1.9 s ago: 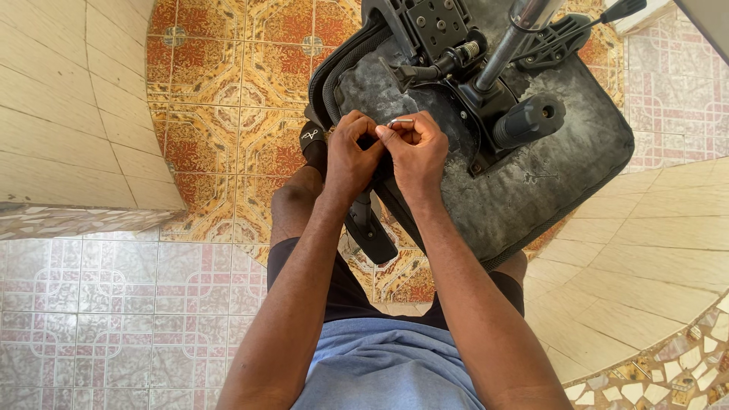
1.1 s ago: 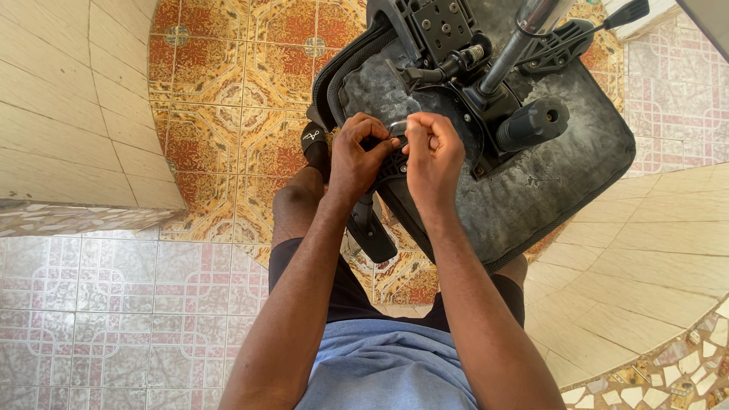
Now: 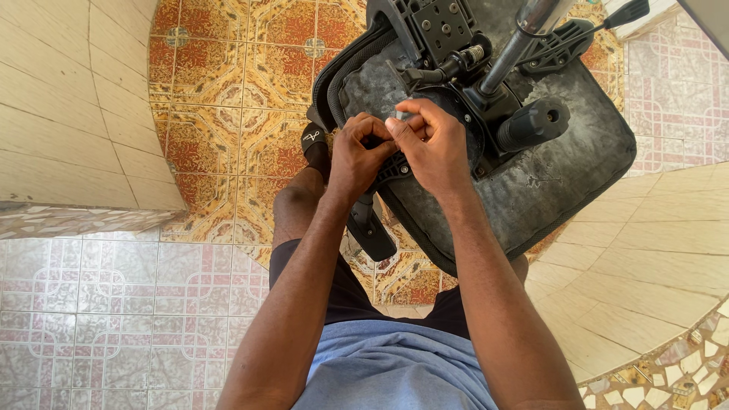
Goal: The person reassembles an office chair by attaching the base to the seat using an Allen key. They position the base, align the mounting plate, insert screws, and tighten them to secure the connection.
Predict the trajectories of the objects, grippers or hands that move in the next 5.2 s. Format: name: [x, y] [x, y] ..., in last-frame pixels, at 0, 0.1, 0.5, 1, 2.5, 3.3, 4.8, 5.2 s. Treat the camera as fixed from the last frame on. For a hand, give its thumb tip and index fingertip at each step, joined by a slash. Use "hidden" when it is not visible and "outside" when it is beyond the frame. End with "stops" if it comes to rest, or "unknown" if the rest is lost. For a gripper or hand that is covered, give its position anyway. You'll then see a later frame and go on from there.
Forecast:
silver Allen key: [399, 117] [382, 133] [393, 143] [397, 130] [394, 127] [400, 130] [402, 132] [403, 117]
left hand: [400, 141]/[386, 144] [400, 140]/[377, 145] [393, 153]/[388, 129] [387, 151]/[378, 144] [384, 153]/[378, 146] [381, 157]/[381, 141] stops
right hand: [392, 121]/[396, 111] [394, 118]/[401, 112] [395, 124]/[391, 127] [400, 126]/[395, 122] [401, 121]/[394, 114] [411, 117]/[408, 117] [418, 116]/[399, 121] [411, 122]/[410, 109]

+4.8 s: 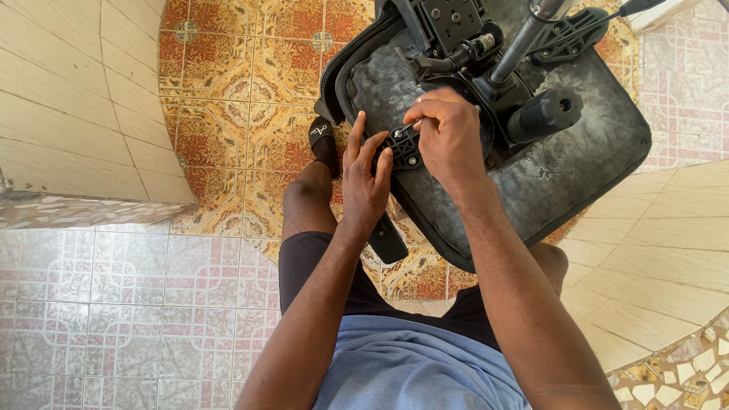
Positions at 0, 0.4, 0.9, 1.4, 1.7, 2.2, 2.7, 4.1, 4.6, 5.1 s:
silver Allen key: [410, 126] [412, 111] [405, 125] [410, 124] [409, 128] [420, 136] [425, 155] [435, 157] stops
left hand: [387, 151]/[385, 135] [388, 152]/[387, 136] [389, 152]/[387, 136] [389, 152]/[387, 136] [389, 154]/[389, 137] [391, 152]/[388, 135] [401, 161]/[389, 133] stops
right hand: [426, 110]/[407, 116] [419, 116]/[418, 104] [416, 113]/[400, 109] [421, 120]/[416, 123] [421, 106]/[406, 110] [433, 116]/[428, 107] [433, 134]/[428, 130] [424, 159]/[424, 155] [424, 155]/[422, 142] [427, 156]/[424, 144]

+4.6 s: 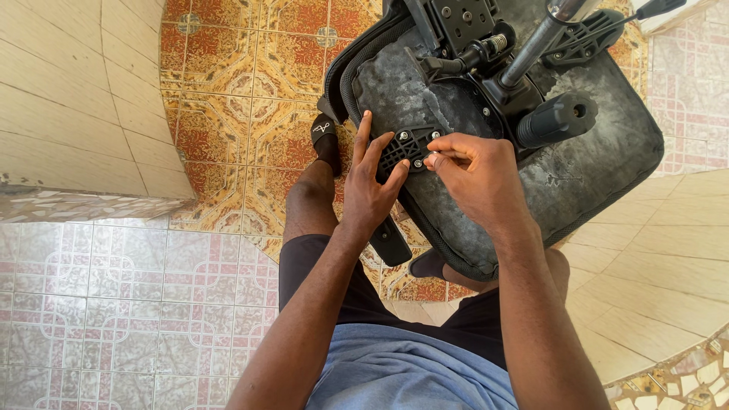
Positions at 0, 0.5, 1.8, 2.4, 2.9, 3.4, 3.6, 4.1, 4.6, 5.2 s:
silver Allen key: [441, 154] [442, 155] [437, 141] [434, 154] [434, 147] [424, 159] [423, 162] [428, 156] [431, 143] [417, 158]
right hand: [431, 157]/[429, 144] [434, 159]/[431, 146] [433, 150]/[437, 127] [438, 155]/[429, 134] [431, 150]/[428, 133] [425, 151]/[412, 147] [416, 165]/[415, 158] [440, 147]/[427, 145] [434, 149]/[433, 113] [419, 157]/[415, 151]

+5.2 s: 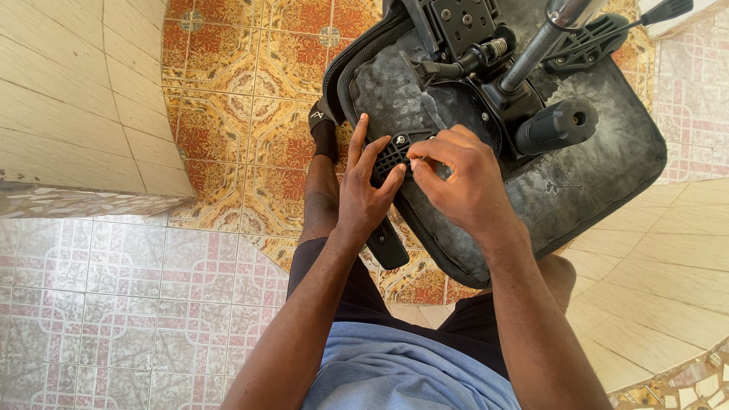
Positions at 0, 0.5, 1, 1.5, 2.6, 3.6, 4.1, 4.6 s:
silver Allen key: [413, 162] [427, 157] [427, 157] [421, 160] [432, 154] [428, 158] [427, 163] [422, 150]
right hand: [415, 161]/[411, 155] [438, 156]/[426, 146] [428, 154]/[422, 143] [424, 152]/[413, 150] [429, 154]/[429, 144] [434, 163]/[427, 139] [439, 157]/[429, 152] [430, 148]/[422, 140]

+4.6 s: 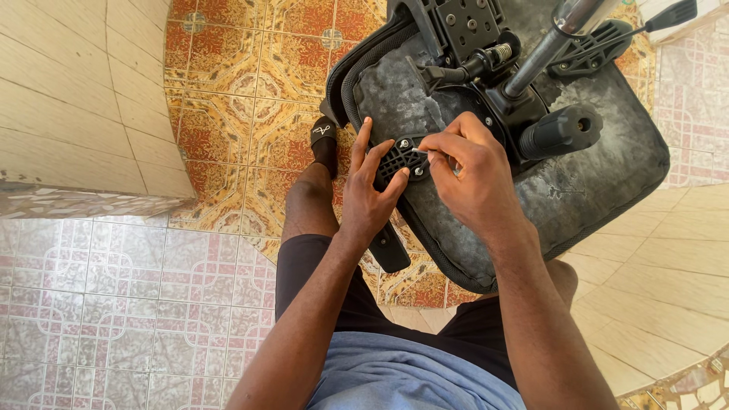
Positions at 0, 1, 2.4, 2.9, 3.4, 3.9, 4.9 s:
right hand: [431, 151]/[423, 143] [443, 163]/[428, 150] [448, 158]/[427, 145] [430, 156]/[424, 138] [467, 129]/[452, 127] [433, 141]/[440, 145] [432, 137]/[443, 146]

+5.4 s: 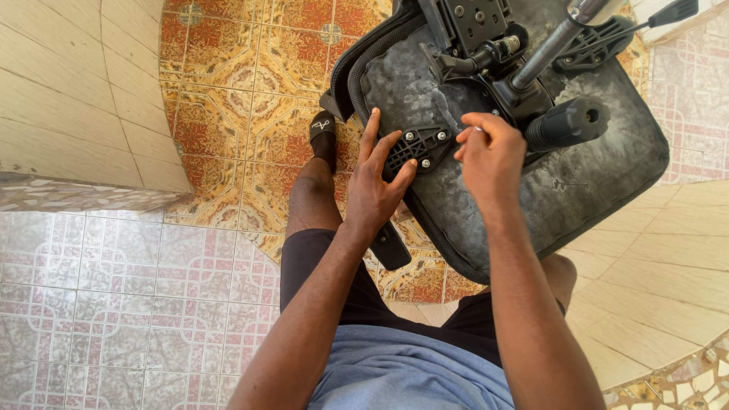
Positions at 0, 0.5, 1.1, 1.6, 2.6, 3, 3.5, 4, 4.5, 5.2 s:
silver Allen key: [475, 130] [462, 137] [452, 129] [439, 123] [449, 128] [449, 121] [453, 122] [451, 128] [458, 117] [458, 119]
right hand: [475, 129]/[462, 116] [480, 108]/[473, 101] [460, 106]/[458, 89] [438, 116]/[437, 121] [459, 124]/[449, 120] [458, 113]/[449, 106] [461, 119]/[456, 106] [460, 117]/[460, 110] [457, 116]/[458, 92] [465, 123]/[464, 106]

